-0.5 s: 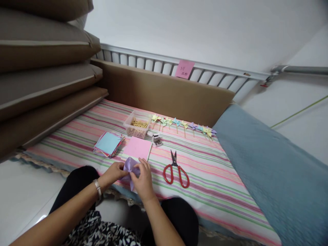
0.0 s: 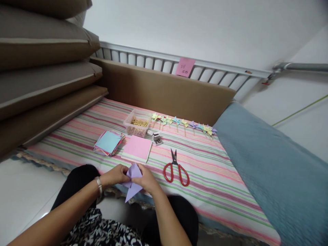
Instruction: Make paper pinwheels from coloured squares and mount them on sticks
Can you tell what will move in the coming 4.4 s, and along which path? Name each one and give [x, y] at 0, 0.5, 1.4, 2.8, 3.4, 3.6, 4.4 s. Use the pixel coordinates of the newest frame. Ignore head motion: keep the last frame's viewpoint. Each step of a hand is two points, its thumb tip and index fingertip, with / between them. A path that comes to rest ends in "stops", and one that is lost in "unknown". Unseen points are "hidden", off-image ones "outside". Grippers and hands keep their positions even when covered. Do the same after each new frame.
purple paper pinwheel: [133, 180] [135, 173] [124, 165] [128, 170] [128, 171] [129, 171] [134, 176]
left hand: [130, 181]/[132, 182] [133, 168]/[134, 166] [125, 163]/[123, 163] [131, 170]/[129, 170] [132, 172]/[132, 170] [130, 172]/[131, 170] [131, 169]/[133, 162]
right hand: [133, 180]/[131, 167] [136, 170]/[138, 161] [138, 173]/[131, 164] [134, 172]/[131, 172] [135, 171]/[132, 172] [135, 171]/[135, 162] [137, 175]/[135, 162]

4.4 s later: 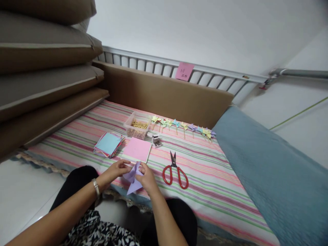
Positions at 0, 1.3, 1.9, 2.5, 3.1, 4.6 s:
purple paper pinwheel: [134, 178] [123, 164] [124, 166] [128, 171] [127, 173] [131, 170]
left hand: [131, 170]/[132, 164] [124, 162]/[124, 161] [126, 166]/[126, 165] [130, 171]/[130, 169] [133, 173]/[132, 172] [133, 170]/[134, 169]
right hand: [136, 177]/[135, 164] [136, 173]/[130, 169] [132, 176]/[128, 175] [134, 173]/[131, 173] [134, 174]/[132, 174] [134, 172]/[130, 167]

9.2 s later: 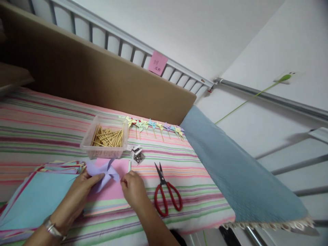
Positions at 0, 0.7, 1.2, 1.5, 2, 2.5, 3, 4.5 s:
purple paper pinwheel: [104, 173] [105, 174] [104, 173] [105, 174] [105, 174] [104, 172] [103, 172] [110, 177]
left hand: [106, 173]/[105, 173] [107, 174]/[106, 173] [107, 173]/[106, 173] [107, 173]/[105, 174] [107, 174]/[107, 174] [104, 172]/[104, 172] [104, 173]/[104, 172] [114, 178]/[115, 173]
right hand: [123, 181]/[121, 183] [126, 182]/[120, 183] [125, 183]/[123, 189] [124, 183]/[121, 190] [120, 185]/[119, 189] [126, 181]/[122, 185] [122, 184]/[117, 188] [118, 184]/[115, 185]

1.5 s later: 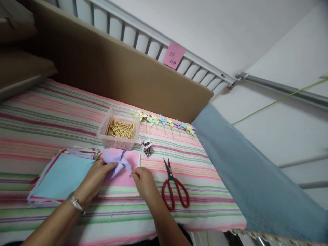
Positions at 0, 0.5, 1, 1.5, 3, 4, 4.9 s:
purple paper pinwheel: [117, 162] [118, 163] [117, 161] [116, 161] [122, 166] [125, 169] [125, 170]
left hand: [120, 162]/[118, 162] [120, 163]/[119, 163] [117, 161]/[117, 160] [117, 161]/[117, 160] [126, 167]/[127, 163] [128, 169]/[129, 166] [127, 170]/[127, 169]
right hand: [134, 173]/[131, 179] [130, 174]/[129, 178] [136, 171]/[132, 174] [132, 174]/[128, 177] [129, 173]/[126, 174] [129, 173]/[128, 173] [128, 172]/[130, 174]

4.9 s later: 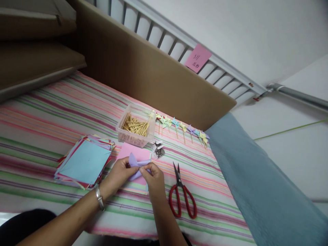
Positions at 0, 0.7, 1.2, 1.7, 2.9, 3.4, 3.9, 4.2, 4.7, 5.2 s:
purple paper pinwheel: [138, 166] [138, 167] [139, 167] [138, 167] [142, 171] [139, 166] [139, 171] [145, 181] [143, 173] [141, 173]
wooden stick: hidden hidden hidden hidden hidden hidden [152, 150] [149, 169] [145, 166] [143, 165]
left hand: [141, 166]/[140, 165] [142, 167]/[141, 166] [143, 167]/[143, 167] [143, 168]/[143, 167] [142, 170]/[141, 172] [139, 169]/[140, 169] [139, 171]/[139, 173] [144, 180]/[143, 182] [141, 169]/[144, 171] [137, 167]/[141, 169]
right hand: [141, 169]/[142, 171] [141, 168]/[143, 170] [143, 168]/[144, 171] [142, 169]/[144, 172] [154, 133]/[151, 133] [128, 122]/[130, 120] [145, 141]/[146, 141] [150, 168]/[149, 172] [146, 169]/[145, 170] [144, 170]/[145, 170]

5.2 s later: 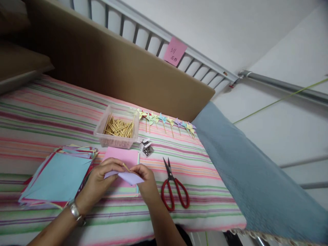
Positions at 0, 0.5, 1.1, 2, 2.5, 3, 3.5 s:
purple paper pinwheel: [126, 178] [126, 177] [126, 178] [126, 176] [125, 174] [125, 172] [118, 162]
left hand: [120, 172]/[125, 173] [120, 172]/[126, 172] [120, 172]/[126, 173] [121, 172]/[125, 173] [123, 171]/[124, 173] [122, 170]/[122, 174] [118, 162]/[114, 159]
right hand: [129, 173]/[130, 173] [127, 175]/[130, 173] [130, 171]/[129, 174] [133, 177]/[128, 173] [133, 174]/[126, 175] [132, 173]/[129, 181] [131, 178]/[130, 179]

